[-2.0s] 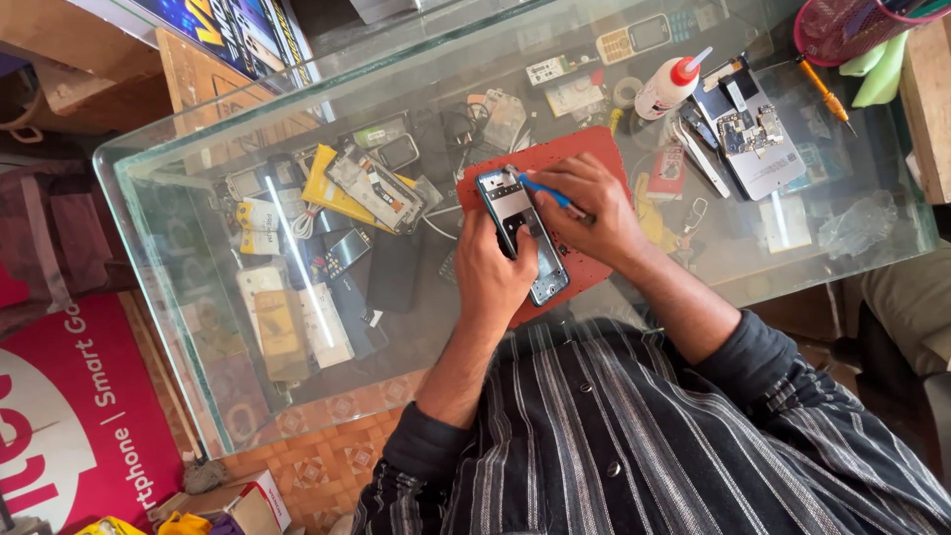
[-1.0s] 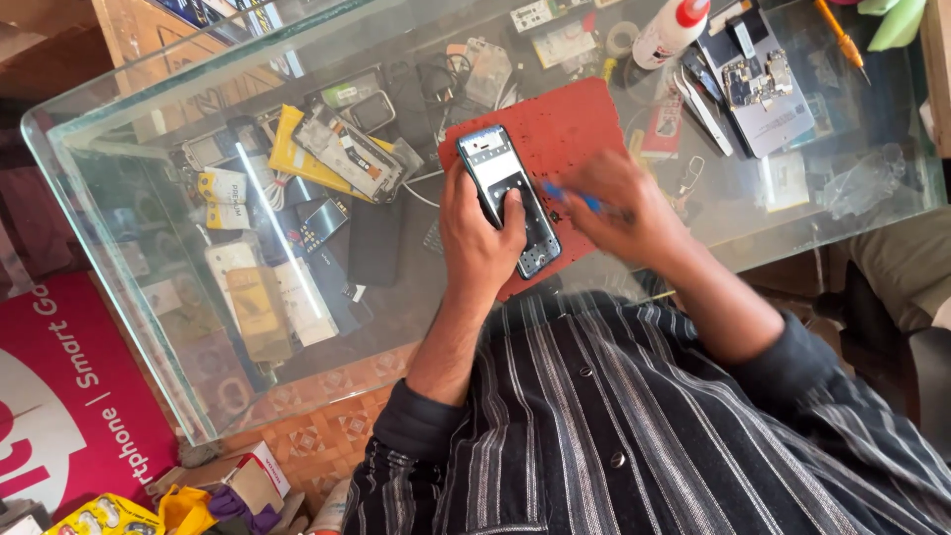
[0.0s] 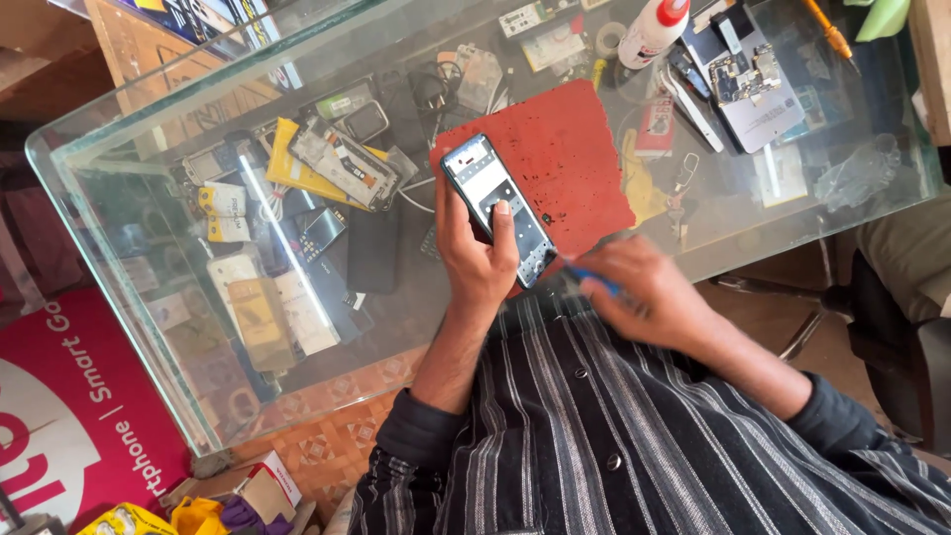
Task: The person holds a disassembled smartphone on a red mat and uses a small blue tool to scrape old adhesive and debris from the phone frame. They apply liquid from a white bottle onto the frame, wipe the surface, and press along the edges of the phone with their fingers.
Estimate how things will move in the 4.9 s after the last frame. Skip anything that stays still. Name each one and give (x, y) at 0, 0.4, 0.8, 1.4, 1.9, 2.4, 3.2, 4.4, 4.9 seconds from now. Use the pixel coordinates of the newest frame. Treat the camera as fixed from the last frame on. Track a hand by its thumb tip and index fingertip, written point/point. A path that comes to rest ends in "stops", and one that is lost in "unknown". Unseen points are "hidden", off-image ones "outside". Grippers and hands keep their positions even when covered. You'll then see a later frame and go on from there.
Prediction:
blue-handled scraper tool: (597, 282) (659, 157) (677, 135) stops
flat silver metal tool: (692, 110) (692, 110) (692, 110) (683, 74) (689, 79) (501, 131) hidden hidden hidden
left hand: (500, 204)/(459, 160) (493, 190)/(445, 122) (489, 205)/(434, 127) (494, 204)/(438, 125) (494, 206)/(438, 126) (500, 207)/(453, 124) stops
right hand: (593, 289)/(581, 262) (629, 227)/(634, 152) (704, 119)/(711, 91) (687, 114)/(688, 102) (690, 107)/(706, 102) (528, 143)/(522, 120) (532, 152)/(505, 120) (540, 182)/(515, 148) (571, 258)/(548, 220)

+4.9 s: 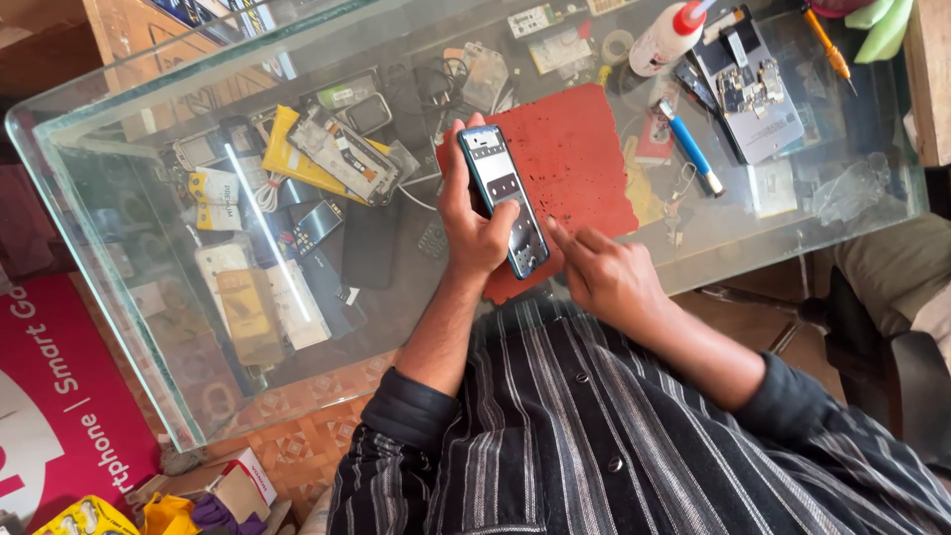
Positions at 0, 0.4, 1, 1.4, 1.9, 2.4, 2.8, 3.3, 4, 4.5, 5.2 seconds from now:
right hand: (570, 261)/(549, 222) (560, 244)/(543, 204) (586, 286)/(559, 247) (528, 168)/(507, 128) (516, 163)/(486, 129) (519, 165)/(486, 124) (519, 163)/(493, 116) (527, 161)/(509, 124) (584, 285)/(557, 244) (526, 157)/(507, 121) (513, 167)/(481, 131)

